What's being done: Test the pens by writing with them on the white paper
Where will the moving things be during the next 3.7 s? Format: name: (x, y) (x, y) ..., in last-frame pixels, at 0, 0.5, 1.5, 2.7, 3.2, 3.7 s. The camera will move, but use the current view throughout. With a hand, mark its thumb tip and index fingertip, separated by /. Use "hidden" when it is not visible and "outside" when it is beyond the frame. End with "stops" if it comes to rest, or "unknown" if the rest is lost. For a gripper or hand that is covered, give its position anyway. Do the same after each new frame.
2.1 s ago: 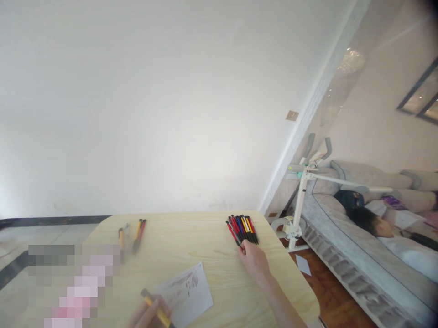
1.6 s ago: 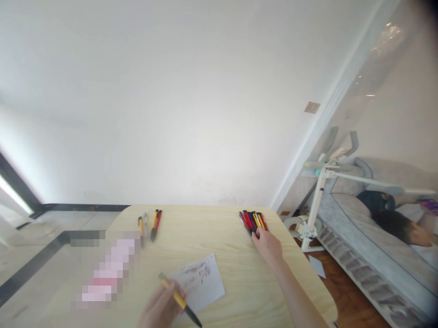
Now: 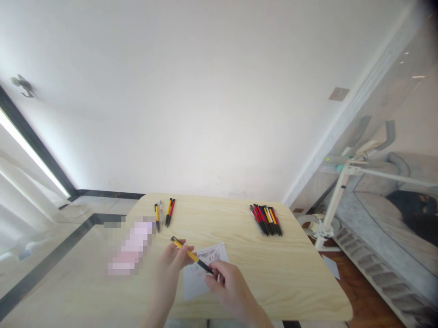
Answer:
yellow pen with black grip: (193, 256) (195, 259) (242, 258) (245, 253) (221, 265) (218, 267)
left hand: (186, 246)/(185, 241) (192, 250)/(193, 250) (202, 278)/(209, 264) (202, 278)/(209, 265) (211, 301)/(210, 272) (210, 295)/(207, 280)
right hand: (208, 279)/(207, 282) (211, 274)/(212, 290) (223, 252)/(229, 257) (228, 241)/(231, 245) (218, 254)/(213, 250) (217, 260)/(208, 254)

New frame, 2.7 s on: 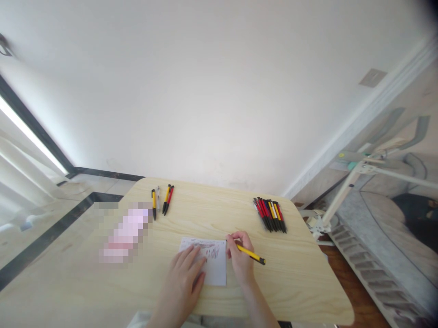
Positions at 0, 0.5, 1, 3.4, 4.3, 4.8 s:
yellow pen with black grip: (247, 251) (221, 262) (217, 264) (274, 214) hidden hidden
left hand: (199, 274)/(208, 260) (208, 300)/(208, 268) (207, 293)/(204, 276) (194, 271)/(196, 263) (175, 202)/(168, 203) (179, 203)/(175, 207)
right hand: (230, 236)/(232, 241) (218, 250)/(212, 245) (216, 255)/(207, 249) (277, 233)/(275, 232) (263, 251)/(259, 249) (261, 251)/(259, 250)

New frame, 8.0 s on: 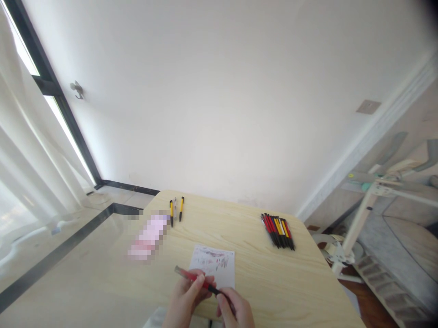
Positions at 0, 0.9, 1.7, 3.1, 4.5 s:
red pen (barrel): (197, 280) (196, 278) (197, 275) (193, 271) (191, 270)
black pen grip tip: hidden hidden hidden (227, 273) (223, 283)
left hand: (203, 275)/(204, 276) (201, 273)/(203, 276) (200, 272)/(199, 269) stops
right hand: (220, 296)/(213, 303) (218, 291)/(214, 289) (221, 287)/(216, 281) (229, 279)/(227, 274) (217, 276)/(211, 276)

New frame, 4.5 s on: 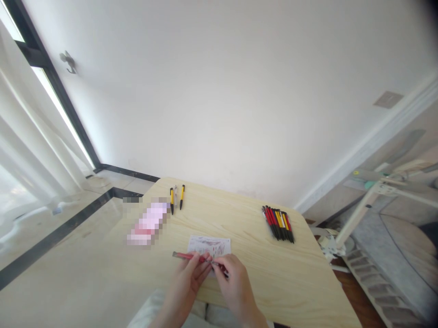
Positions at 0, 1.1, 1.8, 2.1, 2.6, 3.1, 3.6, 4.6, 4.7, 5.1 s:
red pen (barrel): (192, 257) (185, 256) (188, 258) (191, 260) (169, 249) (174, 253) (161, 249) (203, 256) (204, 255) (210, 226)
black pen grip tip: (223, 271) (228, 252) (230, 246) stops
thin pen refill: hidden hidden hidden hidden (194, 250) (196, 258) (216, 260) hidden hidden hidden
left hand: (201, 257)/(198, 254) (194, 256)/(192, 253) (198, 257)/(195, 255) (202, 261)/(199, 258) (179, 250)/(178, 245) (182, 254)/(181, 249) (175, 249)/(172, 247) (203, 248)/(207, 267) (204, 246)/(208, 263) (215, 228)/(217, 223)
right hand: (218, 265)/(211, 264) (229, 248)/(228, 249) (230, 252)/(229, 251) (217, 272)/(216, 276) (226, 256)/(225, 262) (223, 246)/(227, 253) (220, 265)/(223, 277) (214, 236)/(212, 231) (215, 233)/(213, 228) (220, 232)/(208, 233)

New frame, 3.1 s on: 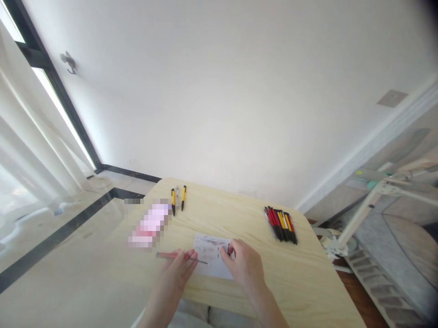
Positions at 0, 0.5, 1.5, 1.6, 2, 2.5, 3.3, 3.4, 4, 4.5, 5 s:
red pen (barrel): (176, 256) (163, 252) (205, 259) (207, 258) (212, 228) (221, 239) (222, 235) (216, 238) (205, 237) (205, 237) (201, 229)
thin pen refill: (198, 261) (219, 263) hidden hidden hidden hidden hidden hidden hidden hidden (224, 257)
left hand: (184, 256)/(183, 252) (177, 252)/(175, 250) (205, 251)/(210, 270) (206, 248)/(211, 266) (218, 230)/(219, 226) (229, 242)/(232, 238) (223, 241)/(221, 224) (224, 242)/(222, 225) (207, 228)/(207, 225) (207, 227)/(210, 231) (208, 233)/(206, 221)
right hand: (226, 249)/(230, 256) (223, 268)/(226, 280) (217, 238)/(214, 233) (218, 236)/(215, 230) (222, 235)/(210, 235) (222, 237)/(215, 235) (226, 238)/(221, 237) (228, 236)/(223, 236) (215, 247)/(218, 237) (217, 246)/(221, 242) (244, 247)/(245, 246)

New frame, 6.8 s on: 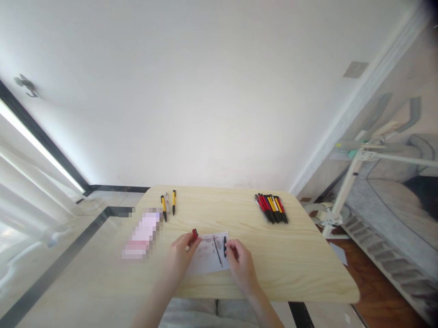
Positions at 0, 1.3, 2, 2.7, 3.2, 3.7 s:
red pen (barrel): (193, 237) (185, 233) (185, 234) (173, 238) (186, 244) (184, 242)
thin pen refill: (218, 251) (218, 251) (218, 251) (216, 250) (211, 250) (217, 239)
left hand: (200, 239)/(199, 242) (185, 229)/(185, 227) (185, 228)/(185, 227) (171, 233)/(169, 223) (188, 243)/(185, 234) (183, 237)/(182, 230)
right hand: (229, 248)/(226, 247) (229, 250)/(224, 249) (228, 250)/(224, 250) (224, 261)/(221, 262) (220, 259)/(217, 257) (221, 253)/(220, 257)

